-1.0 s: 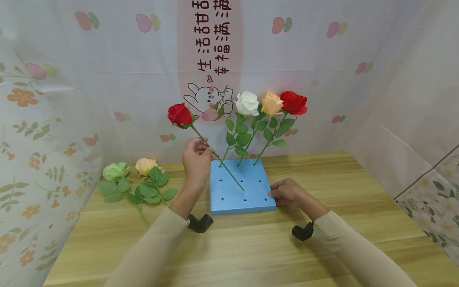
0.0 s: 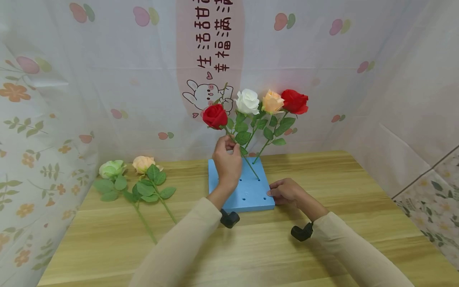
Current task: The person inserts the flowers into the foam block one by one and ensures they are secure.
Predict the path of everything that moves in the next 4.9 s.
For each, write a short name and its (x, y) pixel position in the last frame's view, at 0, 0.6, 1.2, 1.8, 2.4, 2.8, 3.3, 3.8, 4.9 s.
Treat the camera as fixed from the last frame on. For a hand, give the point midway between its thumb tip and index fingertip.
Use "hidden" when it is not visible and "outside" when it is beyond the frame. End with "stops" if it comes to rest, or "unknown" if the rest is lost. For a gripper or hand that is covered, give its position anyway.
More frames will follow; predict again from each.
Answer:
red rose: (232, 139) (243, 142) (243, 143) (244, 142) stops
left hand: (238, 140) (247, 141) (249, 142) (250, 143) (252, 140) (251, 139) (249, 143) (224, 152) (164, 162)

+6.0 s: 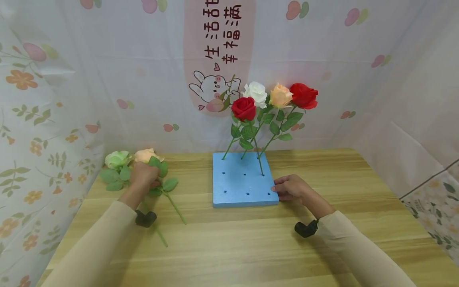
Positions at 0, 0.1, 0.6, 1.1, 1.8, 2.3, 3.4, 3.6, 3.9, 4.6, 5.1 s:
peach rose: (158, 181) (158, 181) (157, 181) (157, 182) (168, 164) (169, 153) (191, 141) (195, 139) (202, 136) (212, 132) (217, 132)
left hand: (157, 174) (156, 176) (158, 180) (158, 182) (167, 158) (168, 146) (190, 131) (194, 129) (201, 126) (211, 127) (217, 130)

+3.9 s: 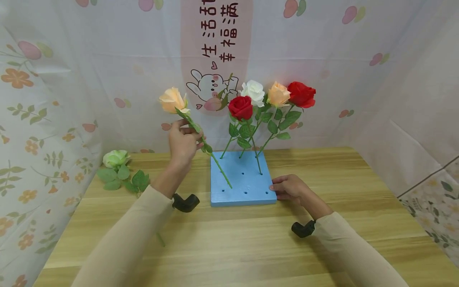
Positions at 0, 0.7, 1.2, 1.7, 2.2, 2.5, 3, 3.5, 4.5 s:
peach rose: (199, 135) (209, 131) (215, 131) (224, 134) (232, 133) (232, 133) (228, 133) stops
left hand: (198, 125) (208, 126) (214, 129) (223, 130) (232, 130) (234, 129) (230, 129) (229, 129) (201, 137)

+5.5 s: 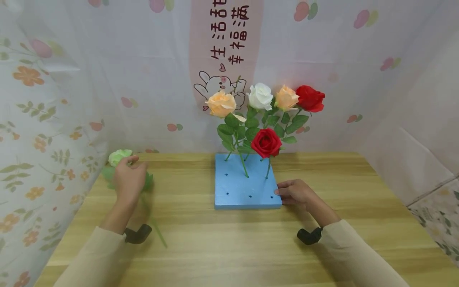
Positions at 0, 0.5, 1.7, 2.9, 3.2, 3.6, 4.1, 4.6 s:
pale green rose: (140, 191) (140, 191) (133, 194) (141, 190) (143, 177) (144, 155) (152, 131) (172, 114)
left hand: (143, 160) (134, 172) (128, 185) (144, 183) (146, 169) (147, 154) (157, 134) (175, 117)

